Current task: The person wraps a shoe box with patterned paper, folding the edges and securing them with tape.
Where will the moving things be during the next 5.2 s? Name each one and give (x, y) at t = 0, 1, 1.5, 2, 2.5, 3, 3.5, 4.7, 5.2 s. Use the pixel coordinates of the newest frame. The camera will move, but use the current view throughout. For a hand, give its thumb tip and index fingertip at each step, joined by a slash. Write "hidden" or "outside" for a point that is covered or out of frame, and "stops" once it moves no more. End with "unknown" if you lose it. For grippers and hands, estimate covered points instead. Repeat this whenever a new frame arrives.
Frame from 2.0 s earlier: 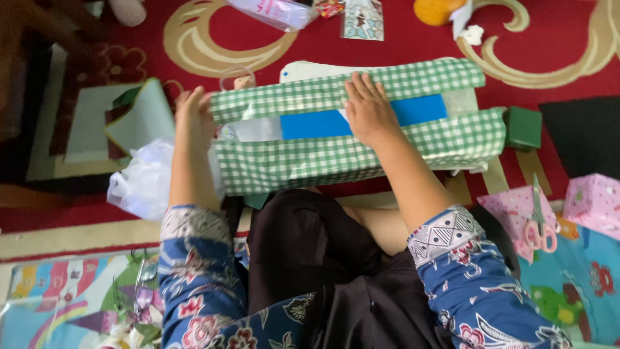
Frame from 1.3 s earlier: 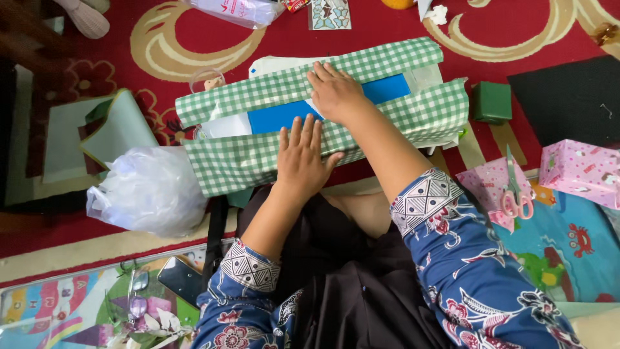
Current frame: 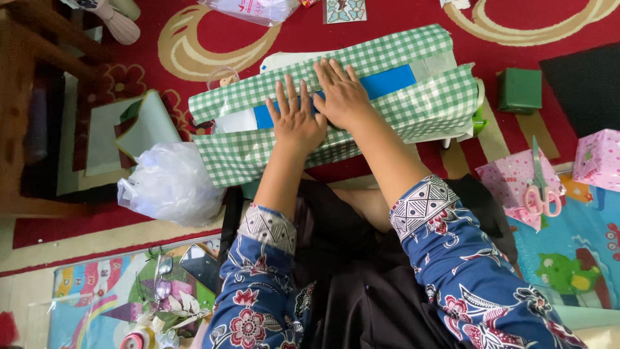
lime green tape dispenser: (480, 116) (480, 116) (482, 99) (477, 97) (469, 106) stops
left hand: (320, 111)/(303, 83) (318, 101)/(310, 81) (312, 92)/(308, 76) (307, 96)/(306, 79) (316, 98)/(314, 80) (315, 102)/(311, 82) (310, 101)/(309, 85) stops
right hand: (308, 97)/(312, 60) (417, 74)/(420, 50) (503, 95)/(502, 89) (485, 106)/(484, 98) (459, 78)/(457, 79) (450, 90)/(448, 73) (514, 110)/(515, 104) (491, 113)/(485, 119) (484, 118)/(500, 110)

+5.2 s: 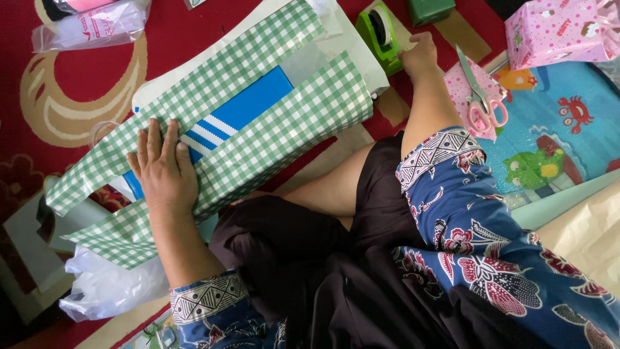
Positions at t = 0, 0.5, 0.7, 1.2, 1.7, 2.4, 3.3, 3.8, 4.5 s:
green gingham wrapping paper: (229, 161) (223, 161) (232, 161) (229, 162) (227, 166) (222, 171) stops
left hand: (183, 141)/(175, 118) (178, 147)/(169, 121) (180, 147)/(173, 122) (177, 148)/(173, 123) (176, 150)/(172, 124) (173, 151)/(169, 124) (183, 151)/(180, 131) (186, 153)/(180, 128) (179, 153)/(173, 126)
right hand: (396, 53)/(409, 36) (373, 52)/(397, 47) (385, 58)/(405, 44) (389, 70)/(395, 68) (409, 60)/(420, 42) (224, 137)/(225, 132) (211, 159)/(178, 141) (213, 160)/(184, 130) (206, 164)/(174, 117)

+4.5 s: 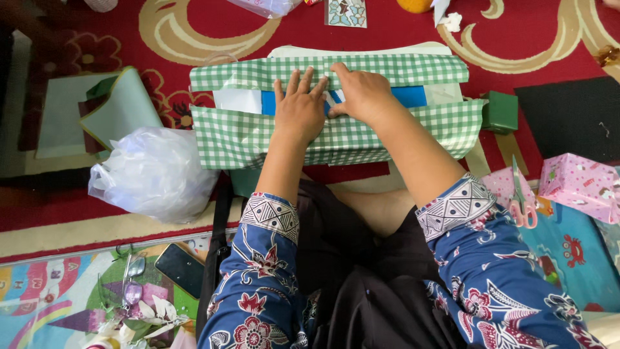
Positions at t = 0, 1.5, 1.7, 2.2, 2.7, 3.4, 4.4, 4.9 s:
blue shoe box with white stripes: (343, 102) (355, 98) (354, 98) (356, 97) (357, 97) (345, 100) (339, 107) (337, 106)
right hand: (329, 119)/(334, 72) (482, 127)/(479, 130) (480, 124)/(477, 131) (481, 133)/(484, 132) (474, 134)/(490, 135) (498, 114)/(515, 110) (324, 97)/(320, 74) (328, 99)/(327, 70)

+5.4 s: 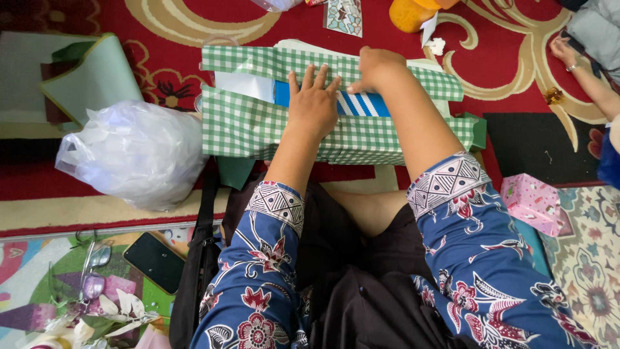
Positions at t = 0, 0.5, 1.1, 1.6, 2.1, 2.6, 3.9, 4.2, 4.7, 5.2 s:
blue shoe box with white stripes: (355, 105) (355, 103) (375, 99) (387, 100) (372, 102) (364, 101) stops
green gingham wrapping paper: (347, 133) (347, 129) (372, 128) (384, 129) (369, 129) (359, 127) (366, 125) (366, 126) (364, 127) (360, 128)
left hand: (339, 97)/(343, 77) (341, 93)/(343, 75) (341, 77)/(349, 61) (269, 154)/(278, 140) (306, 155)/(304, 140) (304, 151)/(287, 128) (294, 152)/(280, 127) (293, 153)/(279, 128) (287, 157)/(278, 143) (277, 160)/(271, 151)
right hand: (344, 97)/(364, 69) (347, 87)/(364, 71) (484, 135)/(486, 135) (488, 144)/(493, 145) (424, 154)/(428, 154) (410, 154)/(426, 141) (428, 142)/(440, 131) (429, 144)/(454, 127) (422, 149)/(455, 128) (431, 156)/(438, 135)

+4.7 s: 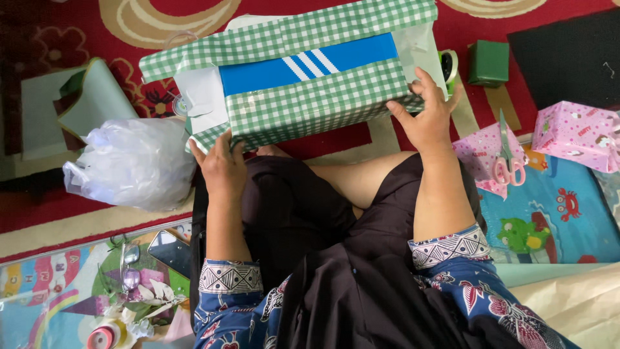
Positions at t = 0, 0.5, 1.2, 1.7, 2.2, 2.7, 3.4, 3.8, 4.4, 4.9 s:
blue shoe box with white stripes: (310, 68) (309, 68) (305, 58) (285, 50) (297, 38) (289, 27) (288, 30) (289, 29) (288, 29) (296, 28)
green gingham wrapping paper: (315, 97) (314, 98) (305, 88) (280, 80) (281, 67) (268, 52) (266, 54) (268, 50) (267, 50) (274, 48)
left hand: (247, 145)/(232, 134) (238, 150)/(230, 143) (215, 125)/(213, 117) (191, 102)/(184, 93) (207, 65)/(200, 44) (297, 111)/(256, 86) (319, 120)/(310, 104) (309, 115)/(307, 103) (315, 117)/(308, 104) (321, 121)/(306, 100)
right hand: (387, 106)/(420, 72) (405, 109)/(405, 85) (386, 126)/(398, 100) (362, 152)/(366, 106) (359, 179)/(353, 125) (322, 189)/(318, 129) (335, 118)/(344, 101) (330, 123)/(341, 105) (327, 124)/(338, 108) (327, 127)/(337, 113)

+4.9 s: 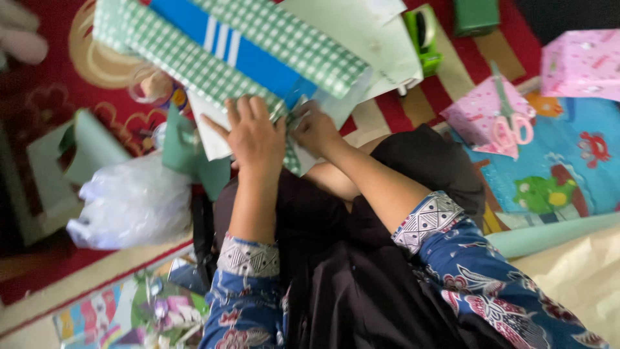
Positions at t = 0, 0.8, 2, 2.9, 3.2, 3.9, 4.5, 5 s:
green gingham wrapping paper: (207, 72) (198, 69) (199, 69) (195, 69) (196, 71) (195, 78) (197, 73) (195, 71)
right hand: (287, 136)/(294, 117) (446, 41)/(449, 35) (425, 53)/(439, 46) (428, 66)/(445, 54) outside (291, 127)/(293, 117) (282, 118)/(295, 104) (291, 123)/(301, 112)

